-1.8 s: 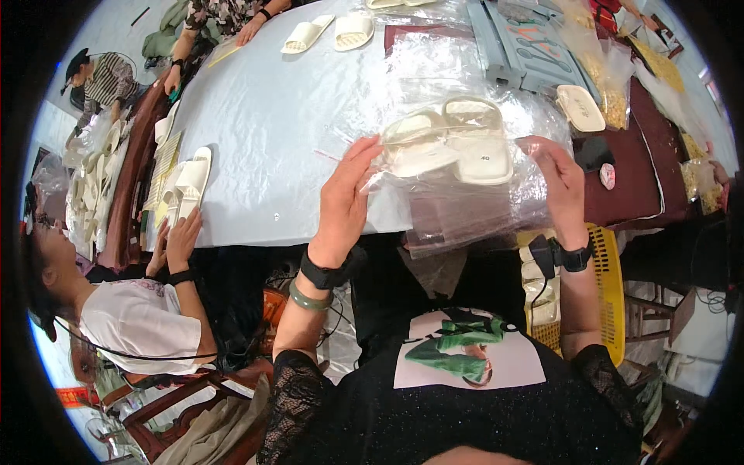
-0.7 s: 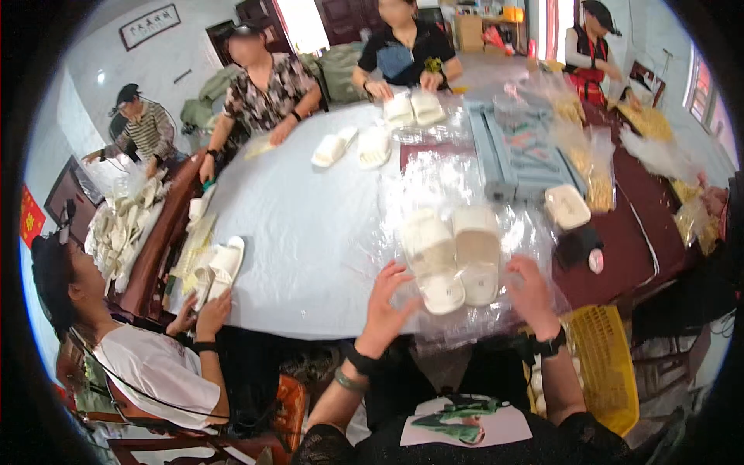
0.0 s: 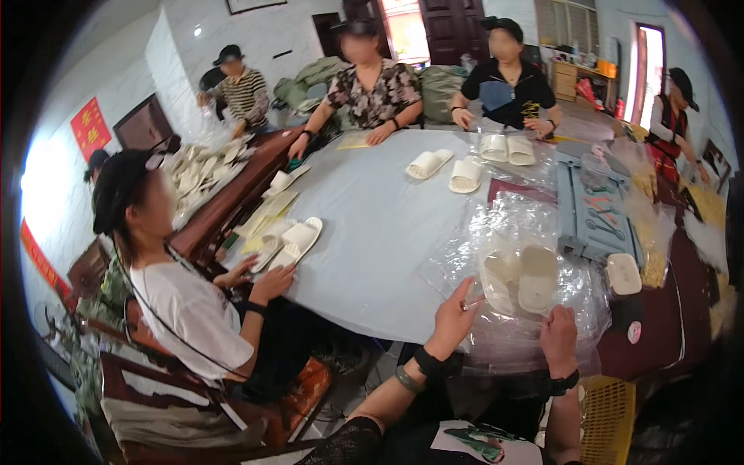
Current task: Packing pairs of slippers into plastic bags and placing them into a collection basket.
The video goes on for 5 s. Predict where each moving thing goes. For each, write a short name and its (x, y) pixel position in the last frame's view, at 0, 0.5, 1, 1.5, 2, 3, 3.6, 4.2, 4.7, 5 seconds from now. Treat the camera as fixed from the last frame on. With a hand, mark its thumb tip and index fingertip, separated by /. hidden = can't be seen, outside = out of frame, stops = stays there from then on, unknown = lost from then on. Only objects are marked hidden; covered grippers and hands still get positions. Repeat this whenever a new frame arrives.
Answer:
pair of white slippers: (518, 279) (508, 296) (507, 298) (510, 292) (502, 282) (503, 301) (503, 297) (516, 285) (610, 267) (598, 300)
clear plastic bag: (518, 273) (513, 295) (510, 292) (517, 276) (509, 273) (509, 294) (507, 289) (517, 288) (605, 266) (596, 298)
left hand: (478, 305)/(468, 283) (442, 342)/(451, 314) (451, 350)/(468, 339) (465, 312)/(465, 302) (440, 285)/(448, 285) (439, 321)/(445, 334) (461, 305)/(461, 316) (456, 284)/(470, 295) (520, 339)/(516, 317) (542, 352)/(541, 310)
right hand: (544, 323)/(550, 322) (561, 350)/(562, 339) (547, 362)/(539, 353) (526, 341)/(531, 326) (527, 362)/(550, 335) (532, 355)/(534, 351) (521, 341)/(523, 325) (541, 317)/(533, 299) (650, 293)/(639, 287) (614, 378)/(640, 333)

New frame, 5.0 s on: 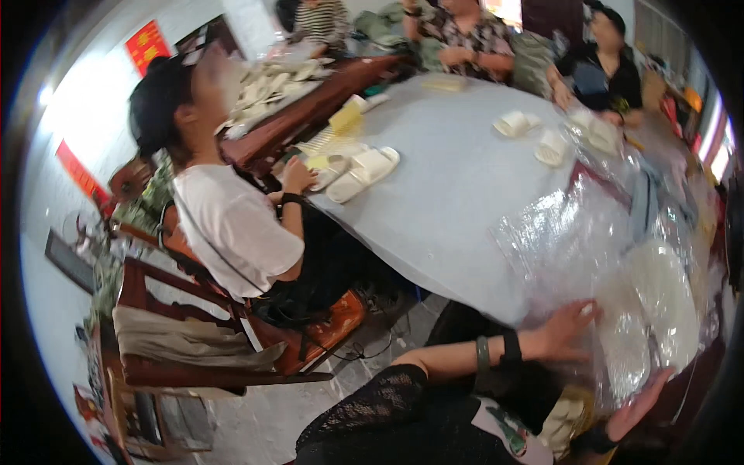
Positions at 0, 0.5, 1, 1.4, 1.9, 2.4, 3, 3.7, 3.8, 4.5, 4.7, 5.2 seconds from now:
pair of white slippers: (646, 316) (637, 419) outside outside outside outside hidden hidden hidden hidden hidden hidden
clear plastic bag: (645, 314) (621, 422) outside outside outside (594, 398) (573, 327) (555, 295) (528, 288) (572, 270) (567, 246) (662, 224)
left hand: (582, 350)/(594, 305) (550, 323)/(565, 313) (560, 324)/(575, 303) (550, 438)/(596, 402) (545, 437)/(540, 434) (557, 400)/(566, 394) (524, 384)/(543, 376) (479, 321)/(468, 338) (441, 316)/(446, 329) (513, 321)/(538, 327) (523, 200)/(531, 193) (455, 464)/(507, 87)

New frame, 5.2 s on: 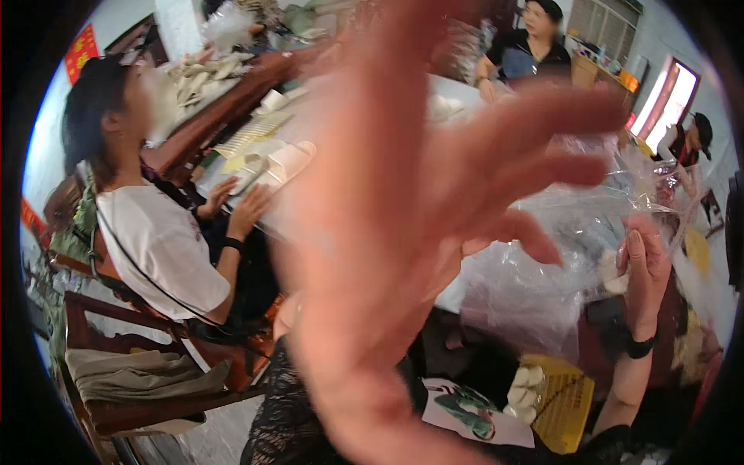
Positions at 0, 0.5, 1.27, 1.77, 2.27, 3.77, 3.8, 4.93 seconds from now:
clear plastic bag: (604, 203) (647, 345) (636, 325) (661, 318) (644, 208) (520, 261) (523, 261) (520, 248)
right hand: (630, 233)/(623, 224) (626, 319)/(638, 299) (638, 371)/(652, 346) (660, 378)/(670, 358) (683, 286)/(682, 256) (511, 324)/(505, 303) (508, 325)/(502, 305) (562, 235)/(558, 219)

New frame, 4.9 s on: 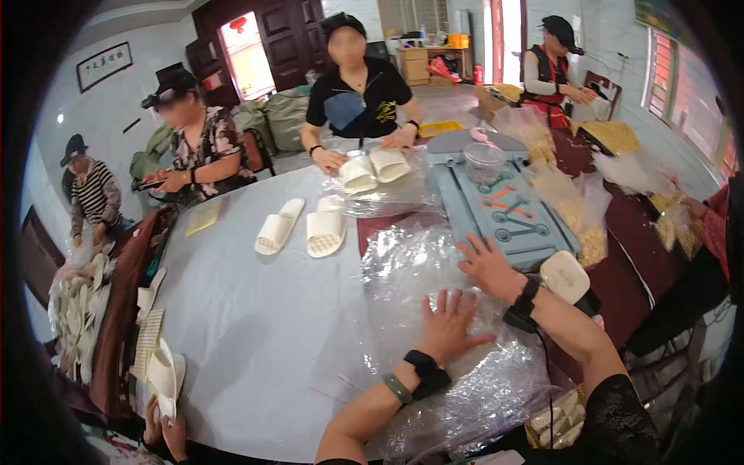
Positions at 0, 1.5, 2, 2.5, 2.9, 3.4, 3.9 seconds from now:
clear plastic bag: (442, 320) (423, 324) stops
left hand: (490, 338)/(471, 296) (455, 411)/(449, 370) (309, 392)/(243, 368) (218, 394)/(182, 379) (104, 344)/(81, 341) (92, 353)/(73, 342) (90, 351)/(98, 356)
right hand: (478, 277)/(463, 266) (462, 379)/(458, 358) (476, 362)/(465, 337) (465, 374)/(458, 349) (471, 364)/(462, 339) (471, 364)/(462, 340) (460, 375)/(454, 350)

